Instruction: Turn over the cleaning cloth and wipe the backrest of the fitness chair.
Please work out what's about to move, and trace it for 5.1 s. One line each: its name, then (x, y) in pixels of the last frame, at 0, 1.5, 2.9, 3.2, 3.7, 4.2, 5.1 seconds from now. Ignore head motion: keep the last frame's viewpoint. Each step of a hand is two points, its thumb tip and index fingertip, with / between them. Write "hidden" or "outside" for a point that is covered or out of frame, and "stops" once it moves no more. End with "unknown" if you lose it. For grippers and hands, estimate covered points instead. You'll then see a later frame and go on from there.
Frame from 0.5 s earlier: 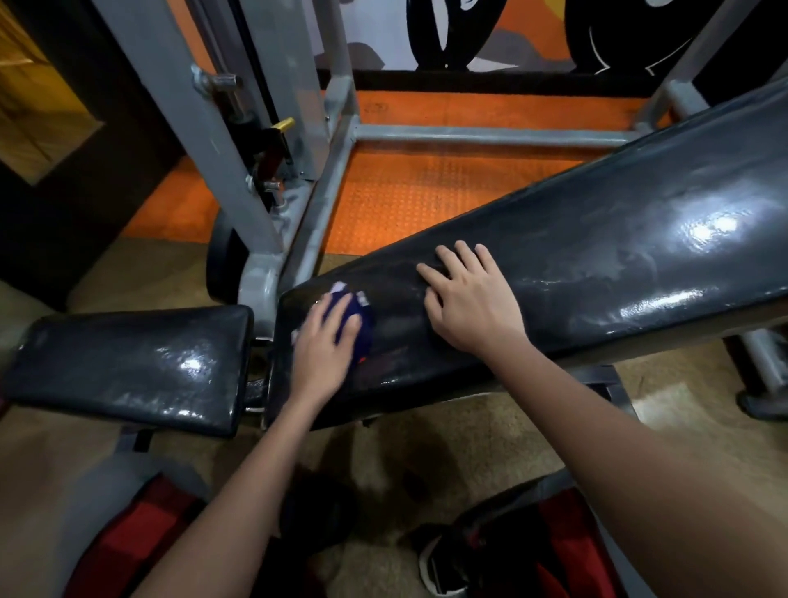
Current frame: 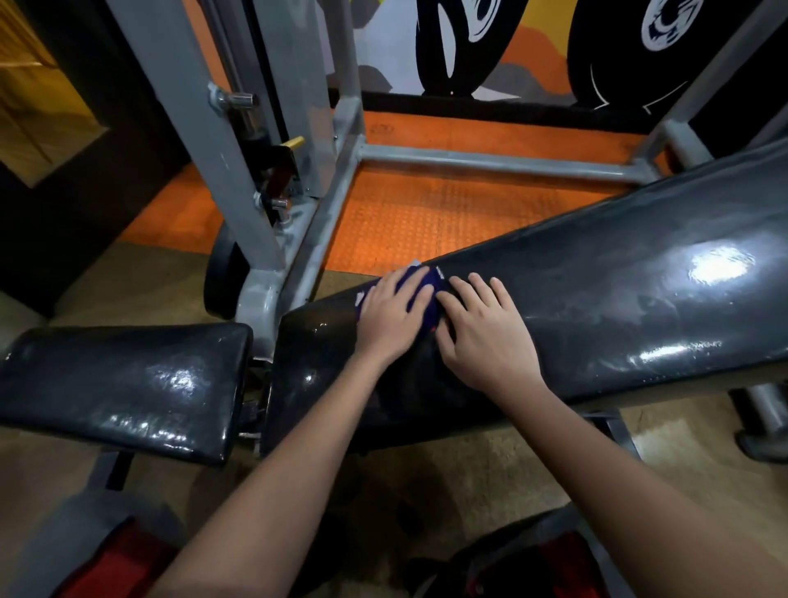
navy and red cleaning cloth: (404, 302) (347, 356) (392, 339) (378, 357) (537, 273) (547, 310) (680, 192)
left hand: (426, 290)/(424, 271) (363, 356)/(368, 327) (418, 340)/(416, 307) (328, 326)/(331, 308) (364, 315)/(360, 297) (410, 290)/(402, 275) (468, 255)/(443, 254)
right hand: (443, 319)/(448, 298) (441, 322)/(445, 298) (448, 314)/(444, 298) (369, 337)/(377, 307) (487, 272)/(487, 254) (499, 327)/(488, 300) (624, 188)/(627, 202)

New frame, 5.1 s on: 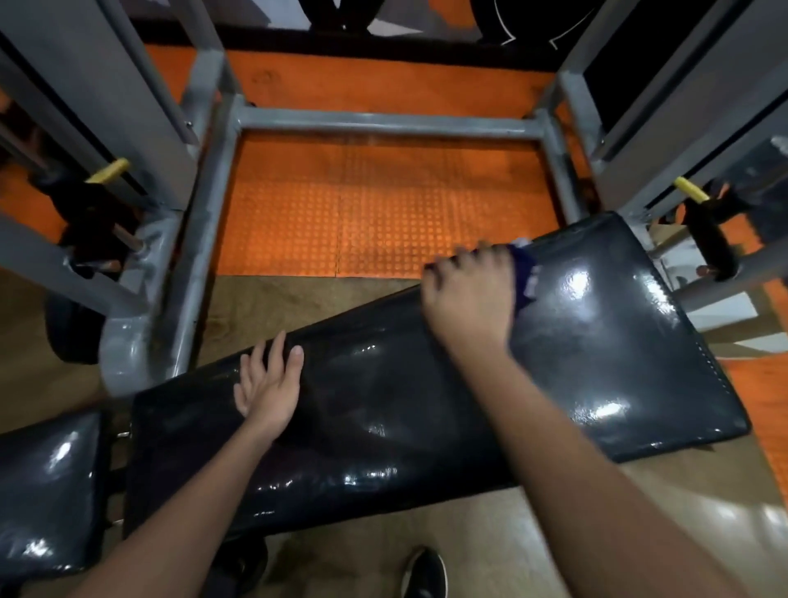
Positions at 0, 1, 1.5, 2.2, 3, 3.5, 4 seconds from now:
navy and red cleaning cloth: (488, 279) (544, 392) (376, 369) (183, 450) outside outside outside
left hand: (297, 348)/(283, 333) (296, 350)/(281, 334) (284, 360)/(278, 337) (161, 442)/(178, 435) outside/(25, 596) outside outside
right hand: (436, 278)/(446, 283) (486, 421)/(473, 378) (326, 384)/(330, 342) (213, 394)/(172, 414) (97, 571)/(93, 571) outside (204, 592)/(212, 578)

